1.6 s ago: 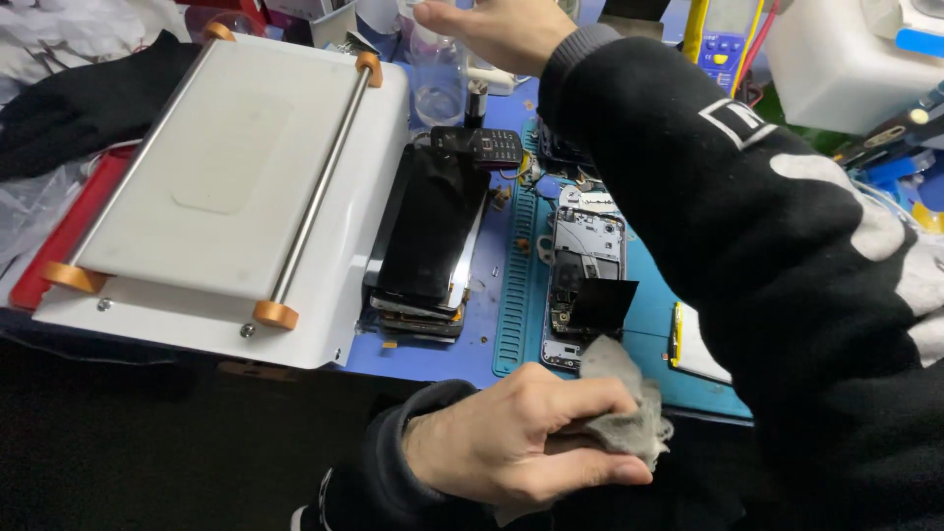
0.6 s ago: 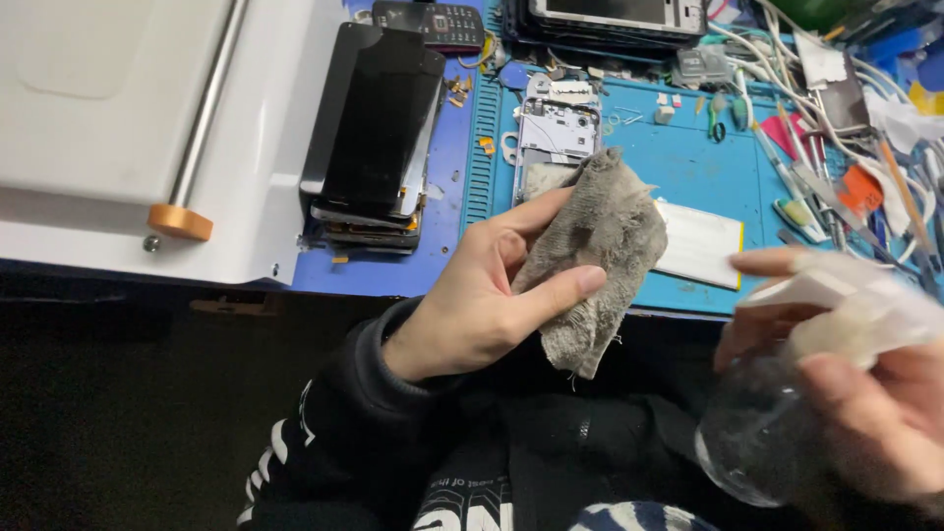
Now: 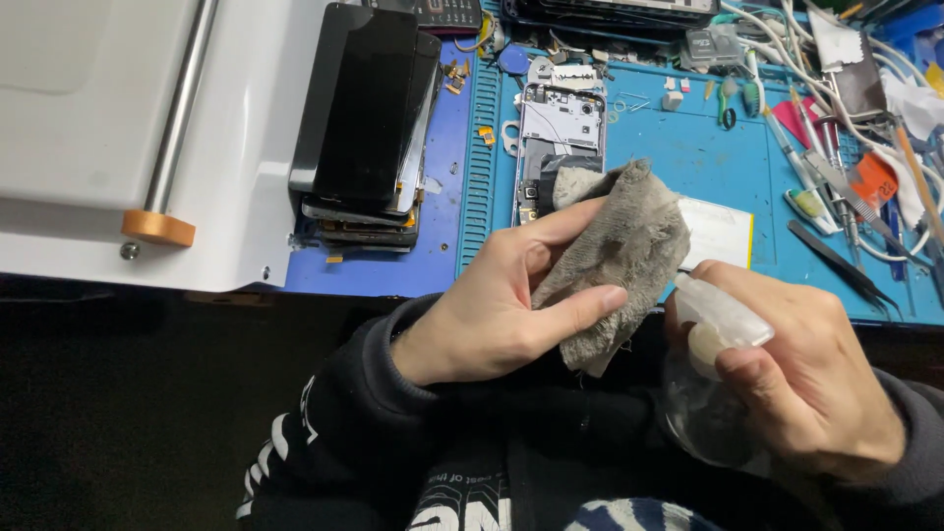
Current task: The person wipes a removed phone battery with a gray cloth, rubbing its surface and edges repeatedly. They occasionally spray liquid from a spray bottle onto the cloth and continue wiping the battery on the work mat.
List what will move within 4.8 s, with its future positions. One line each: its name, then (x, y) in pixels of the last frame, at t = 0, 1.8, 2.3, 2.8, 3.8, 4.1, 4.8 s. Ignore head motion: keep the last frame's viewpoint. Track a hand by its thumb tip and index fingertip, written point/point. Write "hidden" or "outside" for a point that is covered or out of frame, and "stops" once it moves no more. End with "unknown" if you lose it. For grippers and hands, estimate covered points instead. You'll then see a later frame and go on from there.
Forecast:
gray cloth: (619, 263) (627, 294) (637, 298) (679, 357) (683, 335) (711, 350) (740, 409)
clear plastic spray bottle: (715, 376) hidden outside outside hidden hidden hidden
left hand: (618, 302)/(637, 203) (614, 327)/(650, 249) (631, 335)/(669, 249) (662, 354)/(699, 326) (646, 287)/(671, 275) (678, 323)/(694, 318) (703, 398)/(719, 388)

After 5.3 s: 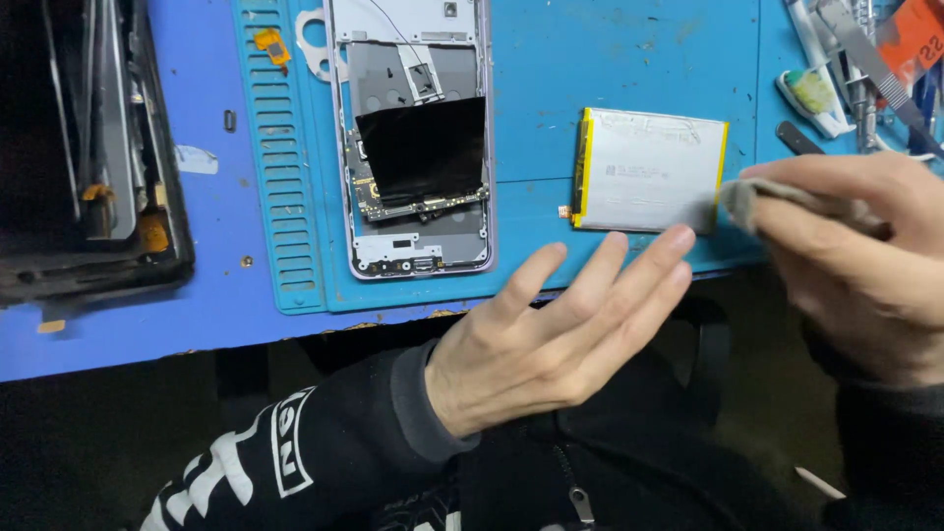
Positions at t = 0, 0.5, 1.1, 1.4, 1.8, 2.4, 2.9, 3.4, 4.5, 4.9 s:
gray cloth: (752, 204) (704, 197) (724, 197) (723, 202) (702, 190) (714, 196) (699, 191) (711, 207) (714, 213) (688, 214)
right hand: (762, 198)/(746, 179) (743, 220)/(708, 194) (755, 202)/(720, 197) (752, 205)/(717, 196) (745, 188)/(711, 186) (750, 202)/(720, 192) (747, 185)/(710, 186) (754, 212)/(720, 206) (760, 223)/(717, 212) (741, 222)/(698, 209)

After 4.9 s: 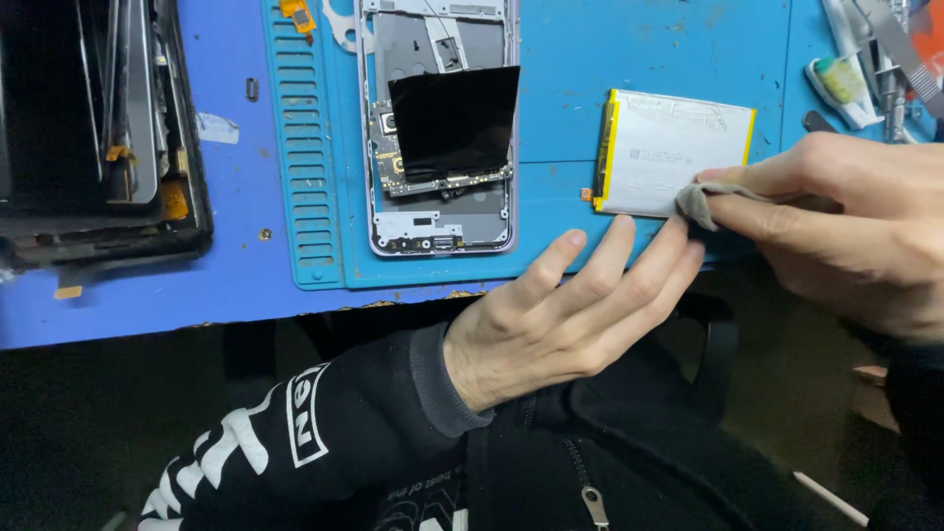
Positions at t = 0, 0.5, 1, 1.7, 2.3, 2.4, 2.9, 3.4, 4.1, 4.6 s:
gray cloth: (704, 202) (725, 200) (722, 205) (706, 206) (705, 200) (728, 208) (688, 197) (718, 207) (683, 200) (688, 193)
left hand: (655, 293)/(686, 247) (657, 292)/(685, 247) (653, 291)/(683, 247) (651, 295)/(694, 248) (655, 295)/(681, 252) (654, 295)/(683, 253) (653, 293)/(689, 249) (653, 296)/(685, 253) (671, 314)/(722, 261) (667, 312)/(715, 254)
right hand: (757, 211)/(715, 196) (766, 219)/(730, 196) (760, 212)/(715, 205) (747, 212)/(713, 199) (761, 201)/(721, 188) (762, 202)/(726, 198) (748, 209)/(718, 194) (759, 232)/(719, 203) (747, 223)/(710, 184) (748, 219)/(707, 187)

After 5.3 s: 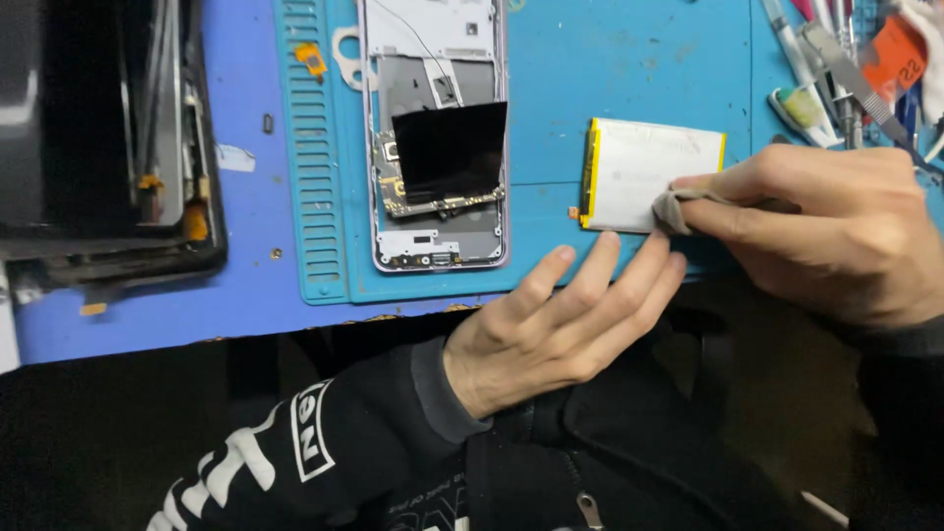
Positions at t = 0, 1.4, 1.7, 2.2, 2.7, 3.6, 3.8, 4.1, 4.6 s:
gray cloth: (676, 208) (687, 226) (686, 226) (666, 228) (641, 224) (645, 224) (674, 224) (665, 221) (665, 227)
left hand: (637, 300)/(668, 258) (640, 310)/(673, 268) (641, 313)/(674, 271) (638, 316)/(666, 275) (630, 314)/(656, 278) (633, 314)/(662, 278) (635, 309)/(670, 271) (632, 313)/(658, 275) (642, 325)/(672, 279)
right hand: (723, 221)/(691, 201) (733, 238)/(692, 222) (729, 239)/(691, 223) (711, 246)/(671, 228) (685, 225)/(653, 214) (705, 232)/(668, 217) (725, 241)/(678, 226) (715, 238)/(669, 223) (698, 242)/(665, 224)

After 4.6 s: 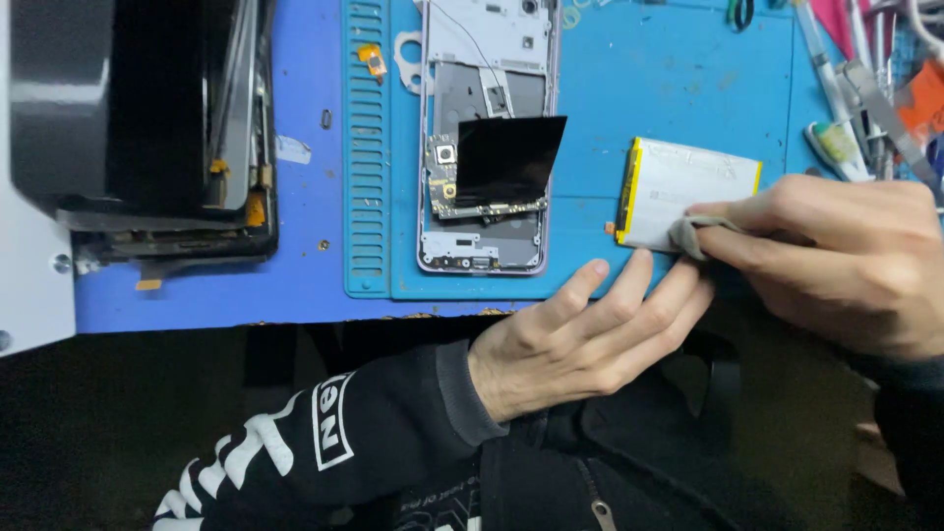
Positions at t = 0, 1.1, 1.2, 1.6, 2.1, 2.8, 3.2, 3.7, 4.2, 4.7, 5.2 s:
gray cloth: (692, 233) (679, 238) (678, 224) (669, 230) (688, 242) (664, 241) (635, 238) (633, 243) (643, 246) stops
left hand: (664, 325)/(697, 283) (646, 327)/(686, 283) (639, 315)/(674, 272) (637, 315)/(659, 281) (649, 317)/(676, 279) (647, 323)/(675, 288) (647, 322)/(668, 291) (647, 320)/(666, 291) (638, 319)/(659, 291) stops
right hand: (722, 249)/(693, 230) (716, 267)/(696, 236) (711, 249)/(692, 218) (746, 262)/(685, 234) (756, 271)/(686, 242) (729, 267)/(676, 236) (703, 278)/(654, 234) (696, 270)/(649, 242) (715, 279)/(655, 248) stops

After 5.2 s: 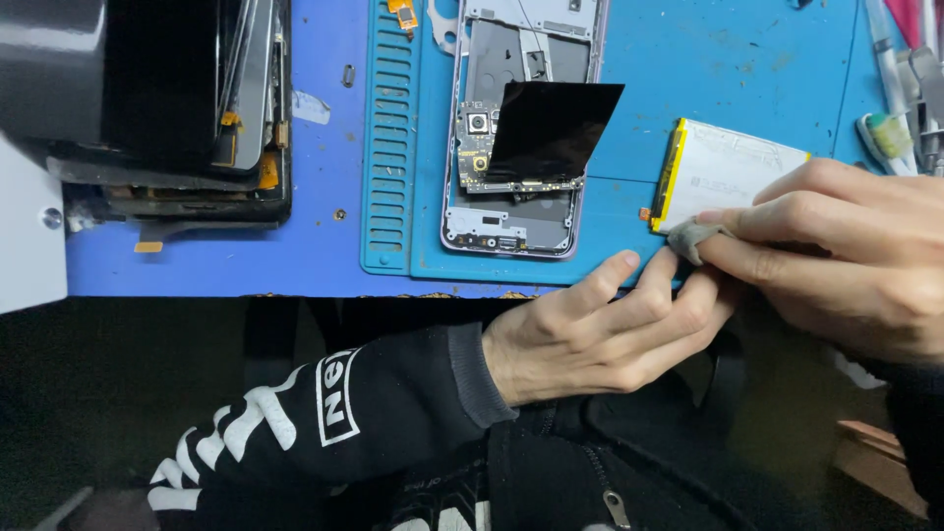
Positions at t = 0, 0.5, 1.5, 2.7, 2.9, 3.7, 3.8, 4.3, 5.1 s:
gray cloth: (689, 239) (687, 241) (669, 238) (704, 241) (678, 228) (682, 218) (698, 225) stops
right hand: (762, 277)/(701, 239) (766, 290)/(704, 239) (747, 289)/(690, 236) (770, 279)/(709, 241) (739, 253)/(709, 222) (738, 236)/(708, 214) (756, 264)/(708, 228) (759, 251)/(714, 227) (763, 251)/(713, 228)

